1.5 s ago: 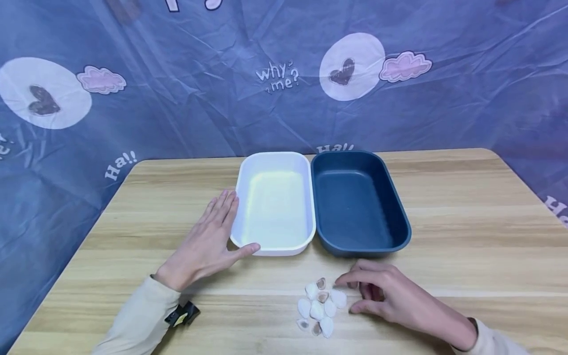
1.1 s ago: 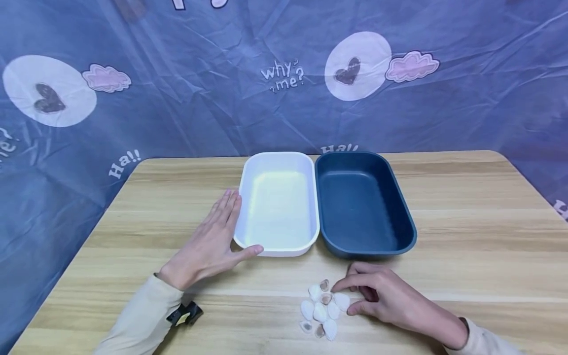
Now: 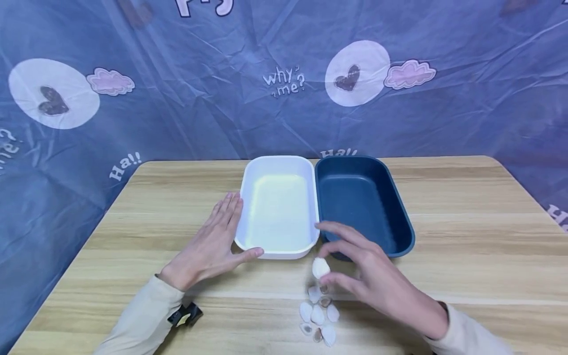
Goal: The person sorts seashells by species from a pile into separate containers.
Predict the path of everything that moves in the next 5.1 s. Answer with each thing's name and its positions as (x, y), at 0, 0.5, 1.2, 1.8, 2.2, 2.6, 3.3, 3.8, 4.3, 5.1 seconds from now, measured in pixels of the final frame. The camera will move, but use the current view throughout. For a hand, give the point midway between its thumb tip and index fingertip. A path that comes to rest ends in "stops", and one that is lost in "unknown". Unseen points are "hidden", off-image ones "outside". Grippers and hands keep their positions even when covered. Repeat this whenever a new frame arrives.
white seashell: (320, 267) (278, 234) (266, 240) stops
white seashell: (333, 314) (333, 314) (333, 314) (333, 314) (333, 314) (333, 314) (336, 315) (338, 318) (338, 307) (333, 299)
right hand: (326, 275) (283, 239) (273, 233) (318, 273) (340, 313) (339, 325) (340, 319) (343, 324) (346, 313) (339, 304)

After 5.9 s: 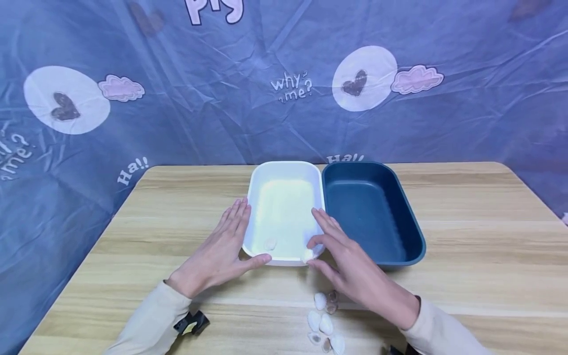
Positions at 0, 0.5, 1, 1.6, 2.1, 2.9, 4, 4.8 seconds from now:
white seashell: (307, 254) (291, 237) (284, 236) stops
right hand: (316, 259) (297, 243) (288, 238) (310, 235) (326, 290) (341, 347) (345, 353) (337, 353)

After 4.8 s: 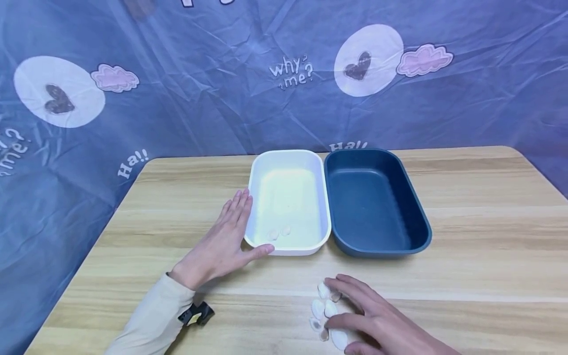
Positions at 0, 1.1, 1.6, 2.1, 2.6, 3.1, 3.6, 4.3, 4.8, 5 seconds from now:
white seashell: (339, 338) (323, 283) (306, 235) (299, 227) (299, 230) stops
right hand: (340, 345) (329, 289) (312, 240) (303, 232) (300, 233) (330, 216) (345, 258) (337, 309) (336, 318) (335, 320)

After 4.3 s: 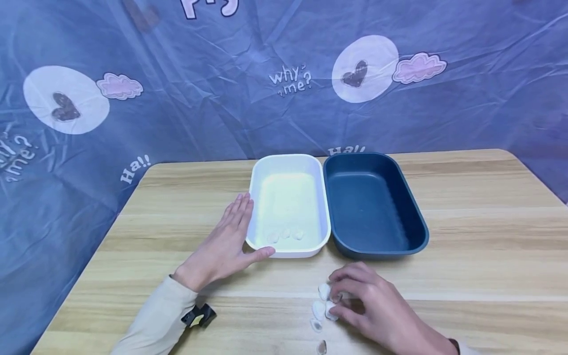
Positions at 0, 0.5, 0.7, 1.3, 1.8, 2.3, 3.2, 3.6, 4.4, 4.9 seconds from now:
white seashell: (331, 311) (331, 311) (330, 312) (331, 313) (331, 302) (331, 299) (326, 284) (324, 271) (313, 235) (307, 229)
right hand: (336, 309) (335, 319) (334, 320) (334, 321) (338, 310) (336, 307) (333, 291) (332, 278) (321, 240) (315, 233)

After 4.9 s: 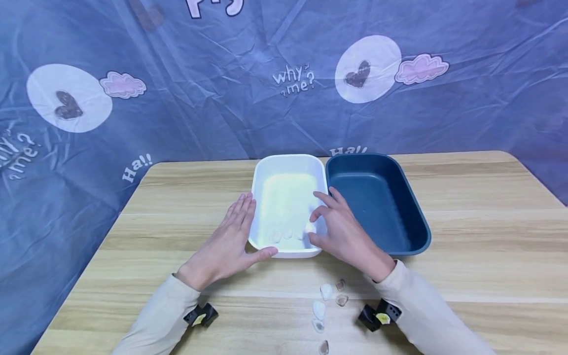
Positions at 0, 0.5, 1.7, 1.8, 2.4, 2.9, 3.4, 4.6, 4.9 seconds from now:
white seashell: (319, 310) (319, 310) (319, 310) (319, 310) (319, 310) (319, 309) (323, 308) (310, 275) (299, 245)
right hand: (318, 233) (319, 233) (337, 285) (334, 293) (323, 315) (320, 314) (325, 318) (313, 281) (303, 252)

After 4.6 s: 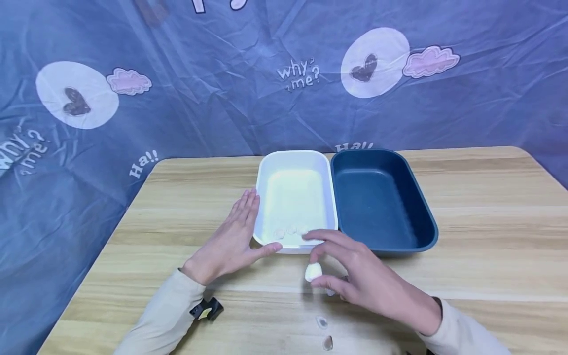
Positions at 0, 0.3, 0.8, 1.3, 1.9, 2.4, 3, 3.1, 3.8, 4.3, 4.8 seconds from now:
white seashell: (313, 272) (303, 242) (291, 229) (289, 231) (293, 240) stops
right hand: (317, 278) (307, 248) (294, 233) (292, 235) (306, 225) (322, 279) (338, 294) (338, 295) (326, 300) (326, 304) (327, 306)

